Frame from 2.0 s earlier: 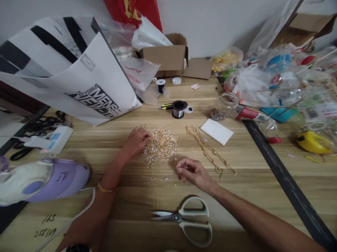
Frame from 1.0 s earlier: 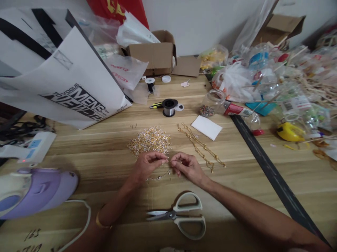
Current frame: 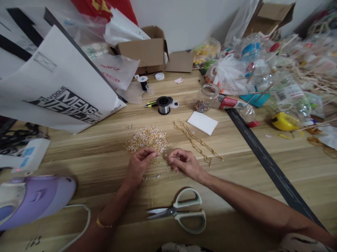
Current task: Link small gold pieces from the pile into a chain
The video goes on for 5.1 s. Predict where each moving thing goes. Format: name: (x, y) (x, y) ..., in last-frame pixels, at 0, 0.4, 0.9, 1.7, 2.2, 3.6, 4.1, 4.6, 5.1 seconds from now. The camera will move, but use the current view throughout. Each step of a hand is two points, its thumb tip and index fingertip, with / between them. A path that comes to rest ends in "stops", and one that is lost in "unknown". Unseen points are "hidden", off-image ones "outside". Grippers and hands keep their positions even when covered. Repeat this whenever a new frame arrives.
left hand: (157, 154)/(156, 154) (135, 142)/(133, 142) (104, 137)/(101, 138) (158, 154)/(157, 154) (165, 160)/(164, 158) (168, 163)/(166, 156) (168, 164)/(167, 156) (167, 164)/(167, 157) (162, 161)/(163, 154)

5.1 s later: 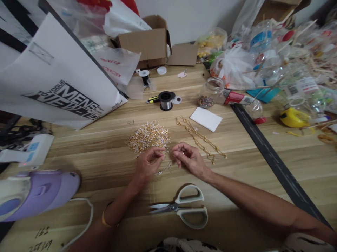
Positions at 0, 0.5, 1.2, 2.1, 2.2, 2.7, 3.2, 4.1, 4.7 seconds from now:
thin looped beading wire: (169, 149) (169, 154) (169, 154) (168, 152) (168, 152) (168, 152) (168, 155) stops
left hand: (164, 157)/(165, 150) (166, 159)/(171, 154) (167, 159)/(171, 157) (116, 136)/(114, 129) (108, 136)/(109, 130) (115, 134)/(116, 135) (167, 159)/(170, 161) (166, 160)/(167, 163) (165, 157)/(166, 161)
right hand: (175, 153)/(174, 152) (169, 163)/(167, 160) (170, 161)/(171, 162) (170, 158)/(172, 161) (170, 158)/(172, 161) (170, 159)/(172, 161) (168, 161)/(170, 163) stops

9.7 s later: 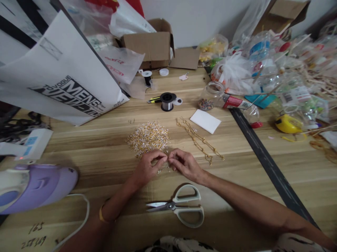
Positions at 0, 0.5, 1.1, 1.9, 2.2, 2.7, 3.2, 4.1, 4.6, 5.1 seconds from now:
left hand: (167, 159)/(167, 162) (167, 160)/(167, 163) (165, 159)/(164, 163) (166, 159)/(164, 163) (166, 159)/(166, 162) (169, 166)/(171, 167) (169, 165)/(169, 168) (166, 167)/(163, 169) (169, 169)/(169, 169) (170, 166)/(168, 167)
right hand: (169, 160)/(171, 162) (169, 161)/(170, 163) (172, 156)/(171, 161) (169, 161)/(168, 163) (170, 158)/(170, 160) (176, 150)/(176, 152) stops

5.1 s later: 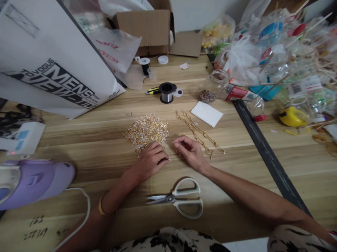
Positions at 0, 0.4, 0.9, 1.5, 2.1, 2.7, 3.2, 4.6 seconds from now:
thin looped beading wire: (171, 144) (171, 145) (171, 144) (171, 144) (167, 153) stops
left hand: (169, 160)/(167, 162) (168, 161)/(167, 162) (169, 162)/(166, 163) (163, 156)/(161, 157) (166, 157)/(165, 159) stops
right hand: (175, 145)/(175, 146) (175, 145)/(174, 146) (174, 145)/(175, 146) (174, 145)/(174, 147) (169, 156)/(167, 157) stops

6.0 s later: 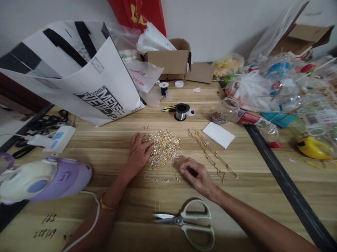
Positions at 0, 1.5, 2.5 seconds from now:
left hand: (151, 146)/(154, 143) (150, 142)/(153, 136) (149, 143)/(153, 142)

